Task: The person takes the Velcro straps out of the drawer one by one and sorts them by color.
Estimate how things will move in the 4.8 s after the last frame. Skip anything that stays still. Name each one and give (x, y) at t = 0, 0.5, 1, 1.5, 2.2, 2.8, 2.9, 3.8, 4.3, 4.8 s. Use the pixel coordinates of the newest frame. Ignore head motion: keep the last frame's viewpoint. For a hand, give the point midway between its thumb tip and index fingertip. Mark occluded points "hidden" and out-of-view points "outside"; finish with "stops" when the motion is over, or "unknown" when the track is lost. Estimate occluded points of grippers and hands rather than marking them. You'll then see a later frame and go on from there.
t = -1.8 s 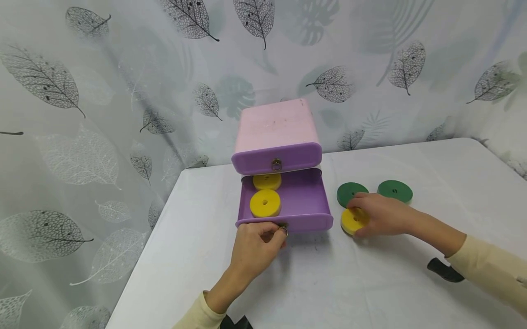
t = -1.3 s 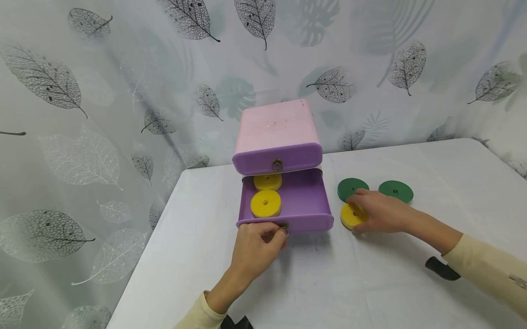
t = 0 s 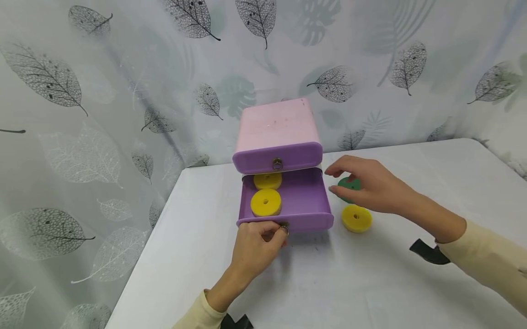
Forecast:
yellow Velcro roll: (266, 203) (266, 203) (266, 203) (266, 203) (265, 202) (265, 204) (265, 203) (271, 203) (273, 198) (280, 192)
right hand: (332, 185) (297, 191) (284, 193) (274, 202) (267, 203) (263, 210) (263, 210) (268, 208) (270, 203) (277, 197)

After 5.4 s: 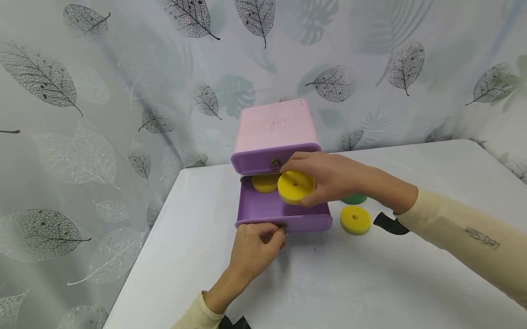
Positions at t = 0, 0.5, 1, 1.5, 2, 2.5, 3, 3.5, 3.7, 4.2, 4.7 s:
yellow Velcro roll: (296, 186) (310, 185) (323, 183) (338, 184) (352, 188) (365, 192) (375, 197) (383, 205) (387, 209) (394, 218) (402, 224)
right hand: (292, 191) (305, 189) (318, 187) (334, 186) (348, 189) (362, 194) (371, 199) (378, 209) (382, 212) (390, 219) (397, 227)

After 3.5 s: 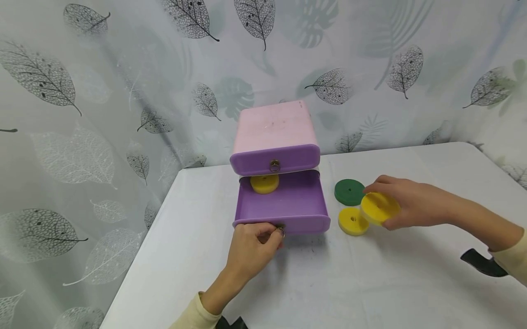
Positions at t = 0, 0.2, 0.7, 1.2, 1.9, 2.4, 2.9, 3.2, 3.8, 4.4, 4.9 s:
yellow Velcro roll: (380, 207) (384, 211) (392, 220) (400, 226) (395, 222) (391, 220) stops
right hand: (375, 211) (380, 214) (388, 222) (395, 229) (390, 223) (387, 222) (379, 212) (339, 189) (280, 200) (273, 198) (264, 196)

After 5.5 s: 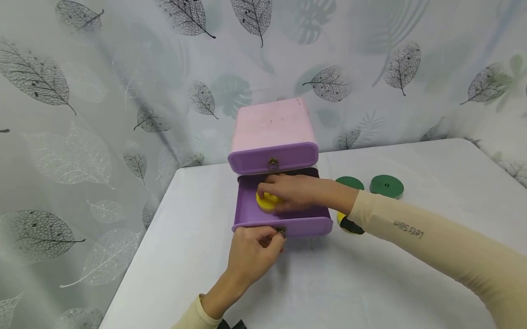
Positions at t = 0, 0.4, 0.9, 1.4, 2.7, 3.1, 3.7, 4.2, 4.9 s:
yellow Velcro roll: (269, 198) (272, 204) (274, 195) (281, 190) (321, 180) (335, 181) (369, 184) (388, 185) (415, 194)
left hand: (283, 240) (283, 239) (284, 238) (283, 237) (281, 236) (281, 236) (280, 234) (280, 234) (281, 229)
right hand: (269, 205) (271, 209) (270, 201) (278, 195) (316, 185) (331, 186) (364, 188) (383, 189) (409, 197)

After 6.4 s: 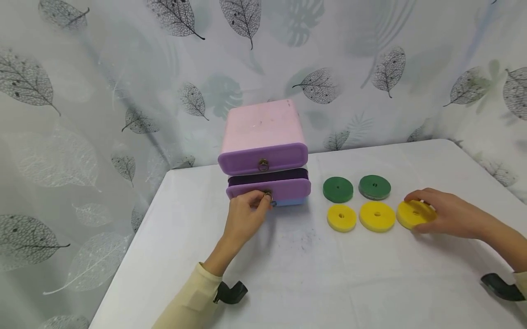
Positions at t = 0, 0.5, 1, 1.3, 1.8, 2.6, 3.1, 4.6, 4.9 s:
blue plastic drawer: (278, 202) (278, 202) (278, 202) (278, 202) (278, 202) (271, 200) (272, 206) (274, 221) (274, 221)
red Velcro roll: hidden hidden hidden hidden hidden hidden (281, 197) (281, 197) (281, 222)
left hand: (271, 200) (271, 194) (269, 191) (263, 200) (268, 207) (277, 212) (277, 223) (278, 253) (278, 254)
right hand: (410, 216) (409, 216) (409, 213) (408, 213) (391, 192) (362, 197) (344, 197) (277, 220) (277, 227)

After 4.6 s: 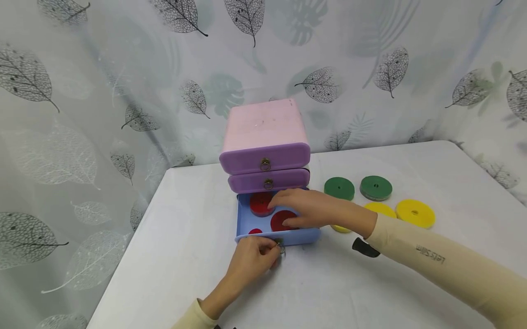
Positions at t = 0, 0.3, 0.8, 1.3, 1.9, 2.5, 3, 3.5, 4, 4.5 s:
red Velcro roll: (284, 221) (283, 222) (282, 222) (282, 221) (282, 218) (287, 210) (297, 205) (312, 207) (330, 212) (345, 228)
right hand: (279, 219) (278, 227) (278, 228) (281, 226) (279, 222) (284, 215) (293, 210) (307, 211) (325, 217) (341, 232)

